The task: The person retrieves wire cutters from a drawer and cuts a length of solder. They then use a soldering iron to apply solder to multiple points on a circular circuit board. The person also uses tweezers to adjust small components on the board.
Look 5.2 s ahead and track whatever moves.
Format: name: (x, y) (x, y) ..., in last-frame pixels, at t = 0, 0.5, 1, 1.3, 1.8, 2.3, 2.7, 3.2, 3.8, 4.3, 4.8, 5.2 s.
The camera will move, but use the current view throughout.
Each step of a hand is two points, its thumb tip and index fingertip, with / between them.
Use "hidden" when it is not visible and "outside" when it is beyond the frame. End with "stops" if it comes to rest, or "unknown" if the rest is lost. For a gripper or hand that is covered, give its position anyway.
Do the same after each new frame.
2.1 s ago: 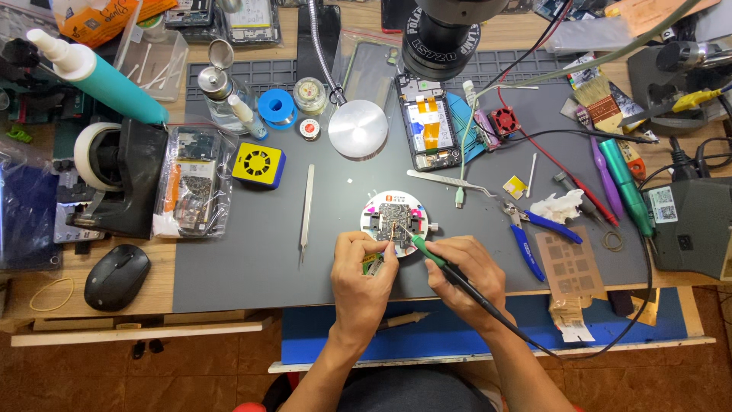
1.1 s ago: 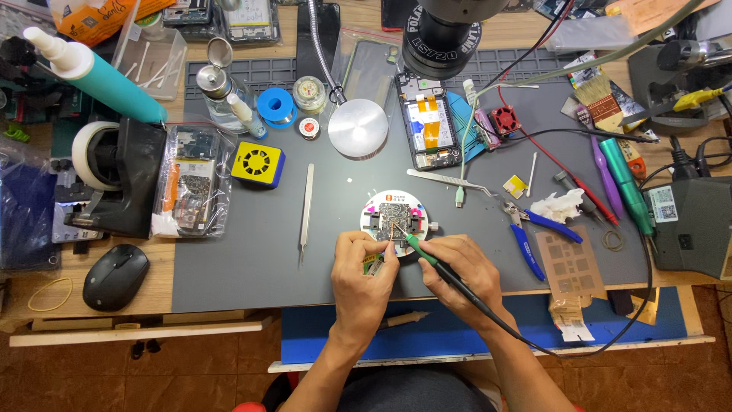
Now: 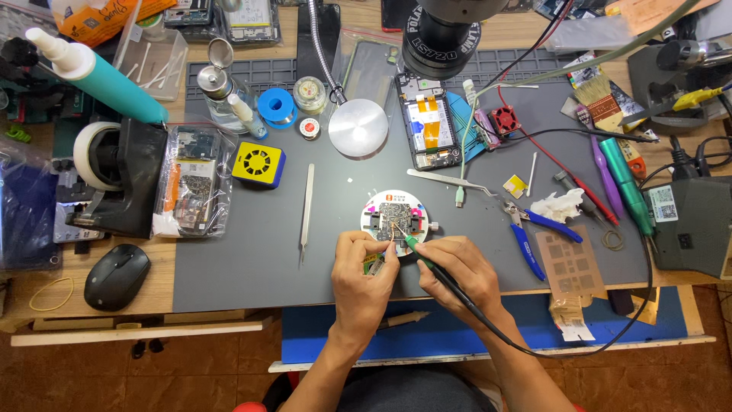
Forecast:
green and black soldering iron: (447, 279) (447, 279) (454, 276) (452, 276) (450, 278) (449, 277) (452, 275) (455, 273) (464, 272) (456, 276) (445, 281) (446, 281)
right hand: (421, 262)/(419, 249) (422, 262)/(420, 250) (428, 262)/(427, 249) (425, 263)/(424, 248) (423, 263)/(421, 247) (422, 263)/(421, 246) (424, 259)/(422, 245) (425, 257)/(422, 244) (438, 254)/(436, 244) (429, 259)/(429, 247) (421, 264)/(421, 250) (420, 264)/(420, 250)

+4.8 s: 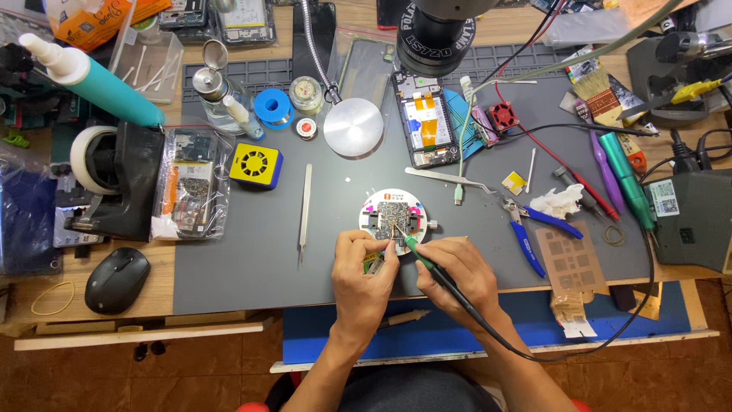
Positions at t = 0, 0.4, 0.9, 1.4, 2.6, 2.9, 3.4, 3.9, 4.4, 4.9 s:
green and black soldering iron: (444, 279) (444, 280) (444, 280) (444, 280) (446, 278) (447, 279) (447, 279) (456, 266) (442, 257) (438, 278)
green and yellow solder wick spool: (372, 262) (372, 262) (372, 262) (372, 263) (371, 262) (371, 262) (371, 262) (343, 240) (335, 241) (337, 261)
round white holder with circuit board: (393, 221) (393, 221) (393, 221) (393, 221) (393, 221) (393, 221) (393, 221) (394, 222) (387, 228) (389, 237)
left hand: (390, 246)/(387, 246) (390, 246)/(388, 246) (390, 246)/(387, 246) (390, 247)/(388, 245) (390, 246)/(387, 245) (391, 246)/(388, 245) (391, 246)/(387, 246) (367, 223)/(363, 223) (362, 231)/(359, 231) (363, 247)/(361, 254)
right hand: (419, 263)/(419, 249) (418, 262)/(418, 249) (419, 263)/(418, 248) (419, 261)/(418, 248) (418, 259)/(419, 245) (418, 260)/(419, 247) (419, 260)/(419, 247) (436, 250)/(434, 232) (407, 255)/(424, 228) (404, 274)/(420, 245)

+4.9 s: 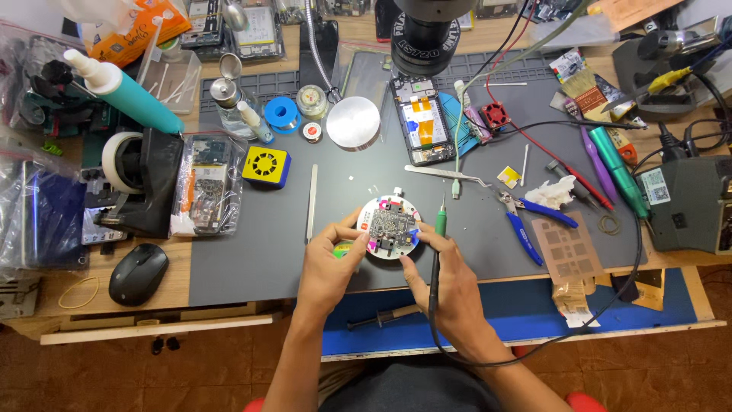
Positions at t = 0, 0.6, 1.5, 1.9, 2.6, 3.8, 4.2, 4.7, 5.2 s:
green and black soldering iron: (437, 263) (438, 257) (458, 270) (444, 273) (449, 269) (441, 269) (441, 269) (435, 274) (434, 273)
green and yellow solder wick spool: (342, 250) (348, 241) (365, 259) (365, 259) (358, 256) stops
left hand: (366, 236)/(364, 243) (375, 233)/(372, 231) (382, 246)/(379, 242) stops
right hand: (405, 261)/(419, 232) (401, 259)/(420, 235) (429, 254)/(433, 238) (419, 255)/(417, 244) (422, 252)/(417, 242) (412, 251)/(413, 240) stops

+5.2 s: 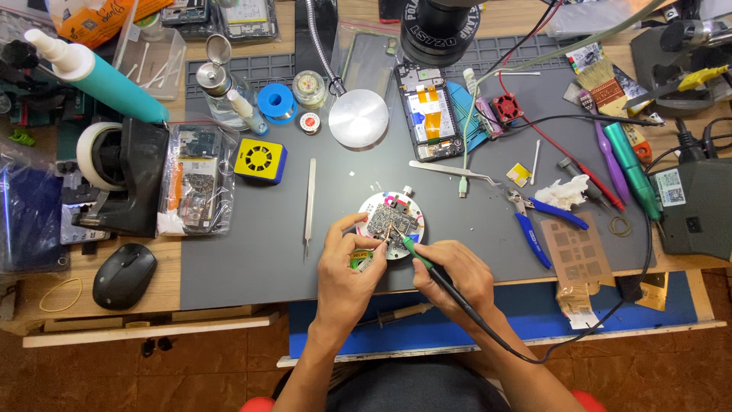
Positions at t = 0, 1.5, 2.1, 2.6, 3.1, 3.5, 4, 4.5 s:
green and black soldering iron: (441, 282) (453, 281) (449, 281) (448, 281) (443, 283) (444, 283) (452, 267) (436, 244)
green and yellow solder wick spool: (360, 260) (359, 261) (360, 260) (359, 260) (358, 260) (358, 260) (353, 249) (364, 304)
left hand: (384, 248)/(380, 244) (383, 250)/(378, 246) (382, 247)/(378, 245) (383, 248)/(378, 244) (383, 247)/(378, 245) (382, 248)/(379, 244) (378, 240)/(374, 237) (392, 292)/(390, 296)
right hand: (413, 261)/(416, 248) (418, 258)/(425, 250) (415, 259)/(420, 250) (413, 258)/(418, 248) (410, 263)/(414, 251) (412, 262)/(416, 251) (437, 246)/(432, 234) (419, 235)/(412, 220)

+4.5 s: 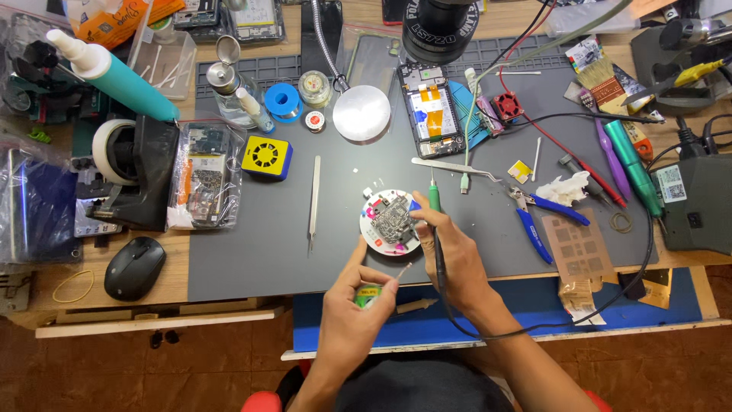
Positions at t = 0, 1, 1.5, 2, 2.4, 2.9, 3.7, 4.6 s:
green and black soldering iron: (438, 238) (434, 231) (469, 261) (454, 270) (453, 270) (449, 271) stops
green and yellow solder wick spool: (367, 295) (362, 259) (369, 254) stops
left hand: (395, 284)/(393, 288) (383, 243)/(379, 242) (389, 238)/(385, 237) stops
right hand: (421, 230)/(415, 215) (399, 256)/(408, 209) (441, 242)/(438, 223) (424, 251)/(426, 239) (423, 254)/(426, 242) (422, 251)/(423, 241) stops

